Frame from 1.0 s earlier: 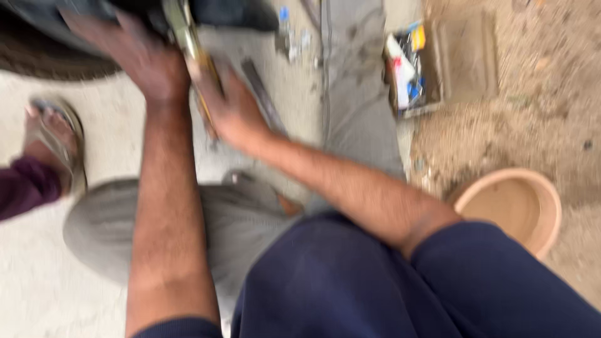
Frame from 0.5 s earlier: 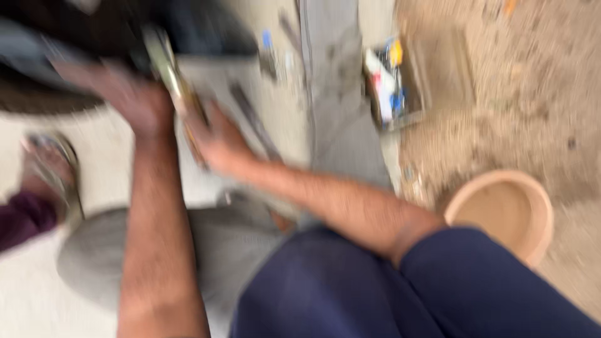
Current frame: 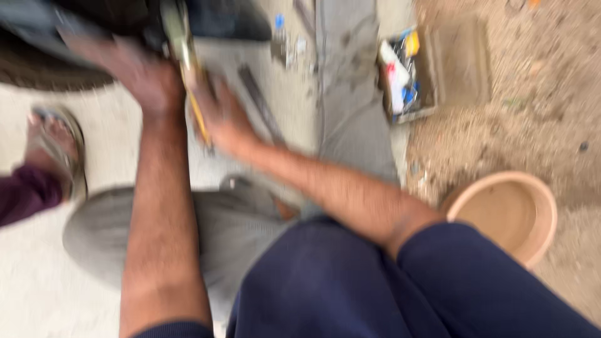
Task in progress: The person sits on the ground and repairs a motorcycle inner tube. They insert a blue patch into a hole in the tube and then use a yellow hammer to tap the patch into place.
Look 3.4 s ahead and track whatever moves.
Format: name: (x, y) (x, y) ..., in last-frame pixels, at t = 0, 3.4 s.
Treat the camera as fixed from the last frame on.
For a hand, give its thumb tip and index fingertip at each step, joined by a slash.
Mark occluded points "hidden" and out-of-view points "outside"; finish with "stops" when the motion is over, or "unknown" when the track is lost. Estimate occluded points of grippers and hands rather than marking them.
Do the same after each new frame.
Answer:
yellow-handled patch roller tool: (191, 77) (202, 54)
left hand: (169, 16)/outside (172, 51)/(117, 18)
right hand: (189, 78)/(185, 80) (189, 63)/(190, 44)

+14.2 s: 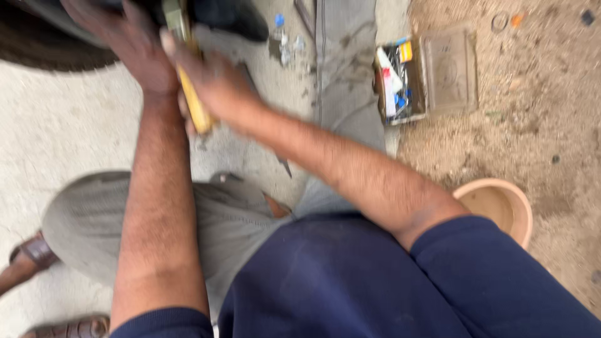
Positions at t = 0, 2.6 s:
black rubber inner tube: (199, 13) (213, 16)

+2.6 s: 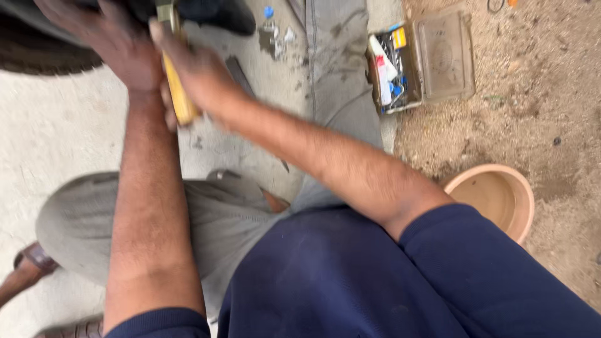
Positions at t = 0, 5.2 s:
yellow-handled patch roller tool: (175, 62) outside
black rubber inner tube: (191, 9) outside
left hand: (136, 13)/outside outside
right hand: (152, 36)/(161, 76) (176, 6)/(170, 8)

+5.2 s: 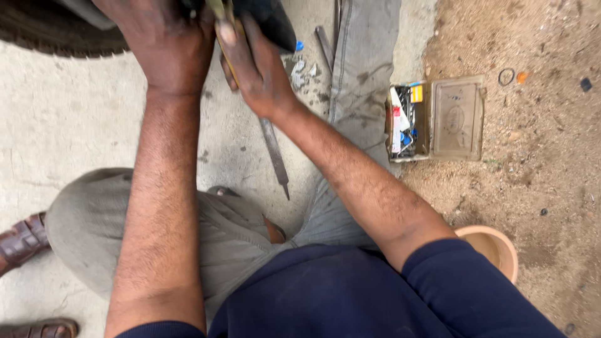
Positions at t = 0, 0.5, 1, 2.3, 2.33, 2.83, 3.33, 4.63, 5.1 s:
yellow-handled patch roller tool: (226, 30) (228, 27) (221, 23) (232, 32) (232, 37) (228, 34) (227, 27) (298, 83) (298, 150)
black rubber inner tube: (255, 15) (252, 8) (251, 3) outside outside outside outside (237, 15) (125, 47)
left hand: outside outside outside outside (205, 0)/outside (199, 3)/outside (205, 3)/outside (228, 11)/outside (155, 126)/(50, 42)
right hand: (230, 41)/(218, 36) (233, 38)/(223, 36) (233, 32)/(217, 28) (240, 40)/(220, 41) (240, 41)/(219, 42) (236, 30)/(218, 39) (238, 33)/(219, 24) (295, 74)/(291, 86) (288, 115)/(299, 102)

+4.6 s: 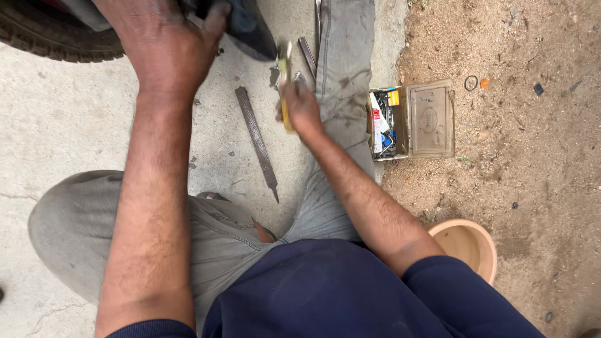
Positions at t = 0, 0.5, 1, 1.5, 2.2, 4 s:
yellow-handled patch roller tool: (285, 86) (287, 153) (281, 154) stops
black rubber inner tube: (230, 19) (140, 28) (123, 151) (145, 152) (80, 93) (139, 68)
left hand: (221, 15)/outside (164, 104)/(71, 21) (164, 249)/(155, 207) (87, 156)/(109, 143) outside unknown
right hand: (282, 79)/(278, 91) (275, 119)/(285, 108) (219, 147)/(200, 132) (204, 190)/(192, 158) (88, 81)/(76, 69) (229, 110)/(217, 99)

